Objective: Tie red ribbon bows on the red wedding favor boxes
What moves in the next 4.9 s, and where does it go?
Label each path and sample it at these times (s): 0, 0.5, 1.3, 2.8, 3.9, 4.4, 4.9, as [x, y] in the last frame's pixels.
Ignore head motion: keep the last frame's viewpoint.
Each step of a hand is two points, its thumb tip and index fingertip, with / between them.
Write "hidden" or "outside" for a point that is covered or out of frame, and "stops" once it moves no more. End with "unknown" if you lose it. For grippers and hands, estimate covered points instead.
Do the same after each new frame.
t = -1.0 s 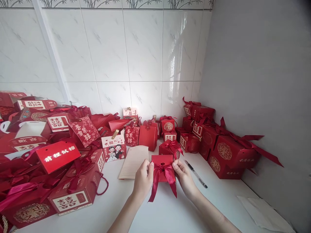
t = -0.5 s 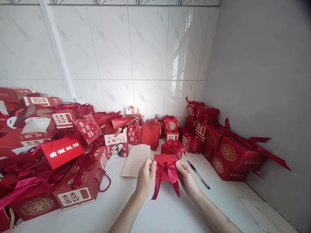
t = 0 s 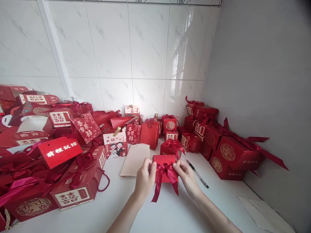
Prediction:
red favor box with ribbon bow and gold rope handles: [165, 168] [167, 169] [168, 165] [172, 157] [117, 183] [74, 230] hidden
left hand: [155, 162]/[152, 170] [155, 165]/[152, 172] [175, 188]/[180, 190] [182, 214]/[178, 214] unknown
right hand: [174, 163]/[179, 171] [169, 181]/[172, 154] [169, 185]/[185, 155] [181, 162]/[184, 149] [123, 177]/[125, 168] [91, 211]/[84, 208] outside

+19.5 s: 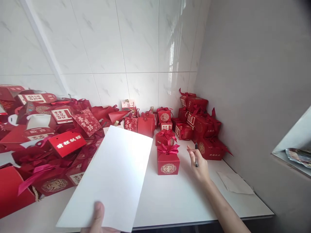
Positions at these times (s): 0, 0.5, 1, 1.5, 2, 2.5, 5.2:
black and clear pen: [196, 155] [192, 152] [193, 155] [225, 184] [244, 192] [233, 191] hidden
white tissue: [235, 183] [235, 183] [235, 183] [235, 183] [209, 175] [197, 185] [197, 185]
right hand: [189, 151]/[188, 154] [189, 150]/[186, 146] [189, 149]/[185, 150] [217, 181]/[214, 179] [226, 178]/[230, 182] [230, 184]/[219, 174] unknown

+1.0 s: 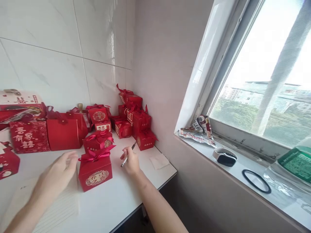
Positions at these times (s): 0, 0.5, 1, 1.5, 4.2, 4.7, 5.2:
black and clear pen: [128, 155] [152, 171] [159, 173] [151, 176] hidden hidden [125, 183]
white tissue: [159, 161] [159, 161] [141, 169] [130, 185] stops
left hand: [70, 158]/[73, 157] [77, 166]/[82, 160] [78, 167]/[83, 161] [73, 169]/[72, 163] unknown
right hand: [125, 150]/[121, 152] [148, 170]/[147, 170] [150, 167]/[153, 168] [151, 171]/[146, 166] unknown

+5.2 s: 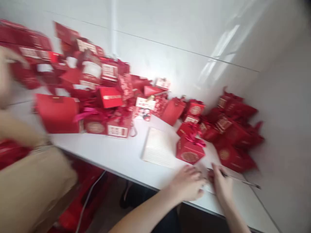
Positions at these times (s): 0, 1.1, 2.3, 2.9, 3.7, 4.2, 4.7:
red favor box with gold emblem and ribbon bow: [190, 150] [190, 150] [190, 150] [187, 145] [175, 138] [178, 144] [180, 137]
black and clear pen: [233, 178] [233, 164] [239, 168] stops
left hand: [209, 190]/[209, 182] [203, 186]/[208, 181] [206, 174]/[213, 176] [186, 146]/[180, 130] [175, 126]/[172, 122] [177, 125]/[180, 131] [182, 135]/[178, 124]
right hand: [215, 159]/[213, 169] [207, 165]/[213, 174] [228, 160]/[224, 149] [198, 139]/[197, 132] [193, 136]/[188, 134] [179, 151]/[188, 131] [181, 147]/[193, 126]

